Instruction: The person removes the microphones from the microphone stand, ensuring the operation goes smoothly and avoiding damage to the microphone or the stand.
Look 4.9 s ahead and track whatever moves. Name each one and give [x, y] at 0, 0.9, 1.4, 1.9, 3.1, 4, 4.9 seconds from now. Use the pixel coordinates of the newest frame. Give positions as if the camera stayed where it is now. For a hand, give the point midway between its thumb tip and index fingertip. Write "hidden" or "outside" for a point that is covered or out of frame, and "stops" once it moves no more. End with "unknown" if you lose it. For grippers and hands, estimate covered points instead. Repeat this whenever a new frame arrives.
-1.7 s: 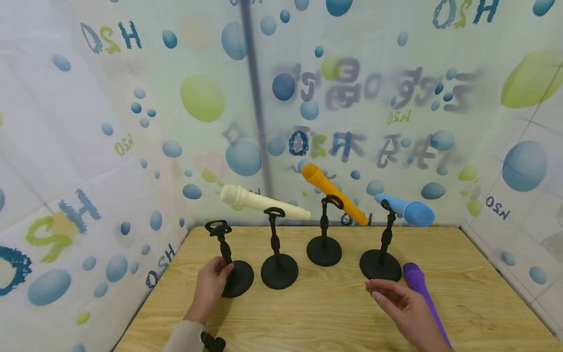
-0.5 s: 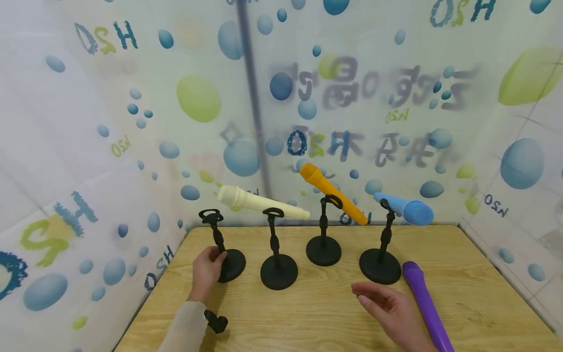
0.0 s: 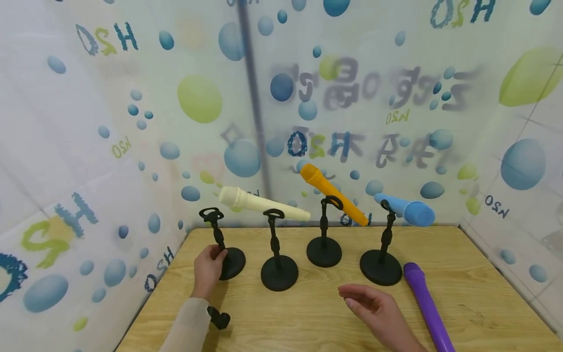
black microphone stand: [276, 250] [276, 250] [276, 250] [276, 250] [278, 257] [290, 278] [307, 301]
cream microphone: [263, 204] [263, 204] [263, 204] [263, 204] [265, 210] [277, 229] [294, 250]
left hand: [218, 249] [213, 249] [228, 254] [258, 256] [278, 262] [290, 284] [307, 307]
right hand: [339, 292] [336, 297] [340, 297] [353, 298] [359, 300] [351, 291] [340, 274]

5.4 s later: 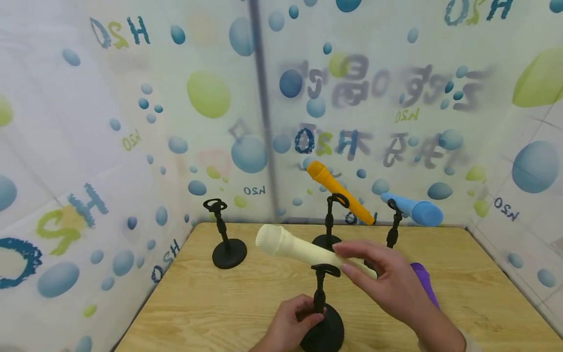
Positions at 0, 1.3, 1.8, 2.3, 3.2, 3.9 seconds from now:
cream microphone: [310, 253] [317, 256] [313, 255] [295, 248] [259, 242] [269, 235]
right hand: [334, 258] [304, 258] [297, 255] [280, 249] [249, 244] [259, 237]

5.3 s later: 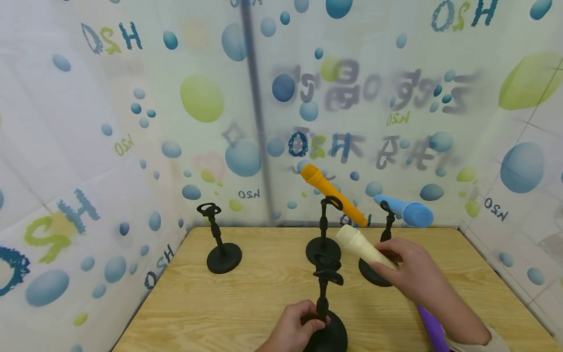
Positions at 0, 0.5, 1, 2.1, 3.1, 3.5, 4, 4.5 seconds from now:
cream microphone: [375, 258] [399, 271] [425, 291] [445, 306] stops
right hand: [367, 259] [391, 265] [413, 277] [438, 292] [438, 296] [449, 286] [417, 274] [376, 275]

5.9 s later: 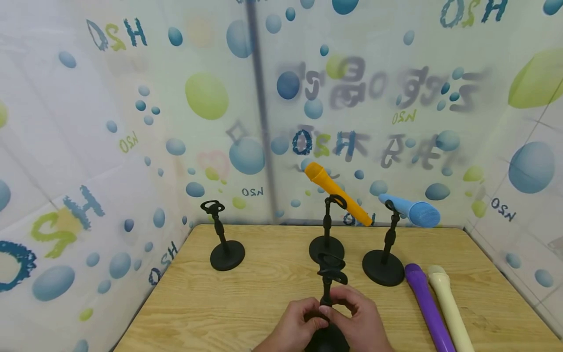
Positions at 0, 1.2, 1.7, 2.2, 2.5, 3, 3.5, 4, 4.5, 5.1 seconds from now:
black microphone stand: [326, 301] [326, 307] [326, 307] [326, 307] [326, 308] [316, 296] [298, 274] [276, 255] [261, 241] [257, 235]
left hand: [325, 319] [325, 318] [324, 319] [326, 318] [325, 317] [316, 302] [298, 281] [274, 262] [259, 249] [253, 243]
right hand: [317, 301] [320, 297] [319, 300] [320, 300] [322, 302] [346, 299] [359, 301] [363, 304] [366, 306] [367, 310]

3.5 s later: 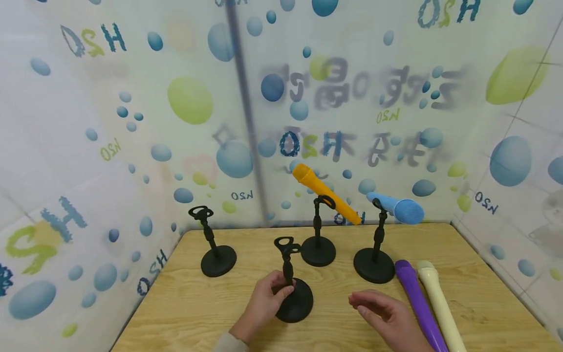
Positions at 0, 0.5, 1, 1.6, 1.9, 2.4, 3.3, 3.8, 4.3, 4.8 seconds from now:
black microphone stand: [289, 277] [266, 258] [252, 245] [247, 239] stops
black microphone stand: [318, 230] [318, 230] [318, 230] [318, 230] [318, 230] [318, 230] [318, 230] [318, 230] [317, 231] [316, 241]
left hand: [289, 283] [265, 265] [250, 252] [244, 247] [243, 250] [255, 255] [302, 246] [310, 235] [315, 236] [315, 244]
right hand: [349, 300] [353, 303] [357, 305] [357, 309] [360, 309] [360, 309] [372, 316] [377, 319] stops

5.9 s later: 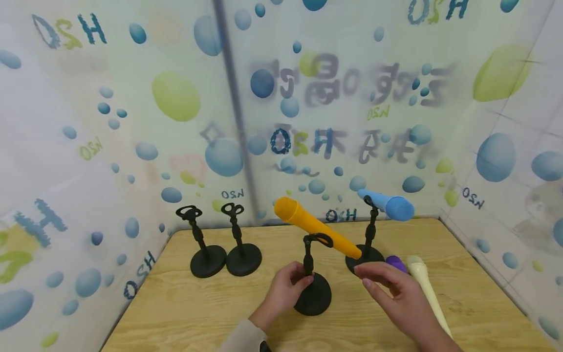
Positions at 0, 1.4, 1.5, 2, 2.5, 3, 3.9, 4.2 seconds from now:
black microphone stand: [309, 272] [314, 296] [314, 298] stops
orange microphone: [317, 228] [322, 250] [322, 252] [323, 255] [323, 256] [322, 257] [311, 252] [300, 246]
left hand: [308, 275] [314, 302] [315, 303] [315, 307] stops
right hand: [355, 275] [315, 246] [312, 249] [309, 252] [308, 251] [306, 251] [294, 245] [286, 240]

